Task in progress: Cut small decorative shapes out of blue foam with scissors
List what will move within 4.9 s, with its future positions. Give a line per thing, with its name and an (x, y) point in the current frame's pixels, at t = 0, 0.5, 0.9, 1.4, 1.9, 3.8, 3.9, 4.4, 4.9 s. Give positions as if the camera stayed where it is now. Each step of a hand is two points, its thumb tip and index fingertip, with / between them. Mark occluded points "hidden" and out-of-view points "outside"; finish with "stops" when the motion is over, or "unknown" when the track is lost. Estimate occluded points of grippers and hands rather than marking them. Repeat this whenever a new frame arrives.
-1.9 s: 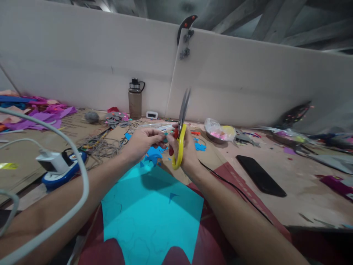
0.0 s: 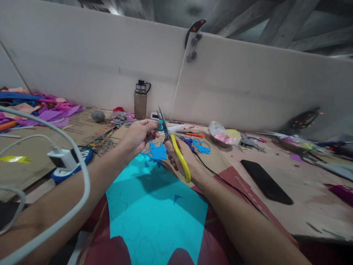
scissors with yellow and red handles: (171, 140) (172, 139) (173, 139) (177, 134) (187, 131) (184, 137) (185, 136) (187, 138) (179, 139)
small turquoise foam piece: (161, 125) (160, 125) (163, 126) (166, 128) (165, 139) (168, 141) (168, 140) (170, 141) (164, 131)
left hand: (162, 124)/(159, 126) (161, 124)/(158, 126) (162, 125)/(160, 125) (165, 128)/(164, 130) (168, 138)/(164, 140) (171, 144)/(166, 146) (171, 143)/(166, 145) (174, 140)/(167, 144) (165, 131)/(162, 133)

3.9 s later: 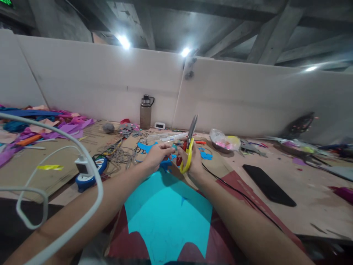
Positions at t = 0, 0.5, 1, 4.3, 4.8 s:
small turquoise foam piece: (174, 147) (176, 148) (170, 139) (166, 137) (163, 137)
left hand: (177, 149)/(173, 151) (180, 146)/(173, 150) (171, 139)/(169, 140) (168, 137)/(166, 137) (165, 137)/(160, 138)

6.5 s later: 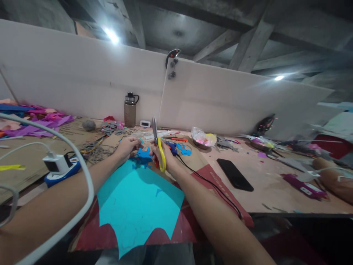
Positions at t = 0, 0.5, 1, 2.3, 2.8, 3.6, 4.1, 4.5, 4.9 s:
scissors with yellow and red handles: (158, 143) (151, 145) hidden (157, 144) (155, 144) (156, 143) (154, 145) (163, 139) (164, 138)
small turquoise foam piece: (142, 142) (142, 142) (142, 142) (145, 141) (144, 142) (146, 141) (145, 141) (149, 142) (150, 142)
left hand: (142, 142)/(138, 144) (142, 141)/(138, 141) (144, 140)/(139, 142) (145, 141)/(142, 143) (146, 142)/(142, 144) (147, 141)/(143, 143) (147, 141)/(142, 143) (150, 143)/(146, 146) (153, 144)/(149, 145)
right hand: (149, 146)/(151, 143) (147, 154)/(147, 147) unknown

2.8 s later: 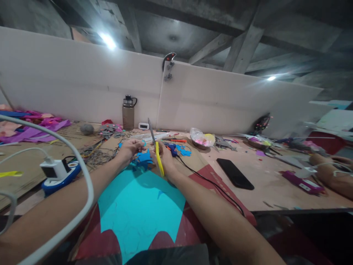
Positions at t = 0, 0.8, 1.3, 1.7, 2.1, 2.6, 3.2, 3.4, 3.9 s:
scissors with yellow and red handles: (156, 146) (156, 145) (155, 147) (163, 141) (164, 139) (164, 143) (161, 144) (155, 148) (153, 159)
small turquoise foam piece: (145, 144) (146, 143) (145, 143) (149, 144) (151, 144) (153, 145) (148, 141) (138, 138) (142, 137)
left hand: (146, 144)/(142, 146) (147, 143)/(143, 145) (147, 143)/(142, 145) (150, 145)/(146, 148) (154, 146)/(149, 147) (151, 138)/(151, 146) (149, 144)/(146, 144) (141, 138)/(138, 139) (143, 137)/(140, 138)
right hand: (150, 151)/(151, 146) (149, 151)/(150, 144) (148, 151)/(149, 144) (154, 146)/(156, 140) (154, 143)/(160, 135) (154, 146)/(158, 139) (153, 145)/(156, 144) (154, 152)/(157, 145) (156, 164)/(155, 158)

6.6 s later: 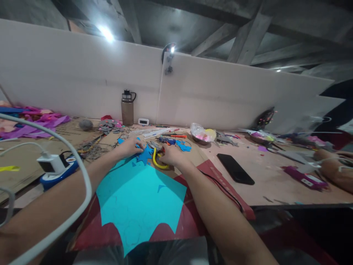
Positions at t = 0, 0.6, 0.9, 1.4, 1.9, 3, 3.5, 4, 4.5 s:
blue foam offcut: (145, 154) (144, 152) (147, 145) (152, 140) (150, 138) (150, 138) (150, 139) (150, 136) (144, 134)
left hand: (143, 153)/(143, 151) (142, 150)/(140, 147) (146, 140)/(144, 140) (149, 139)/(145, 138) (152, 140)/(147, 136) (150, 140)/(150, 141) (152, 142)/(150, 142) (148, 132)/(147, 136) (148, 137)/(144, 137)
right hand: (160, 158)/(162, 150) (156, 153)/(159, 149) (152, 144)/(151, 145) (159, 140)/(159, 142) (156, 139)/(156, 137) (159, 137)/(161, 140) (161, 135)/(162, 138) unknown

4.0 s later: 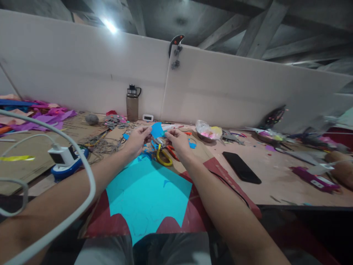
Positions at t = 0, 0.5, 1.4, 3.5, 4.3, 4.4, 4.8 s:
small turquoise foam piece: hidden (167, 133) hidden (158, 134) (159, 137) stops
left hand: (154, 127)/(152, 131) (153, 132)/(150, 132) (158, 134)/(157, 132) (158, 135)/(154, 137) (160, 135)/(157, 138) stops

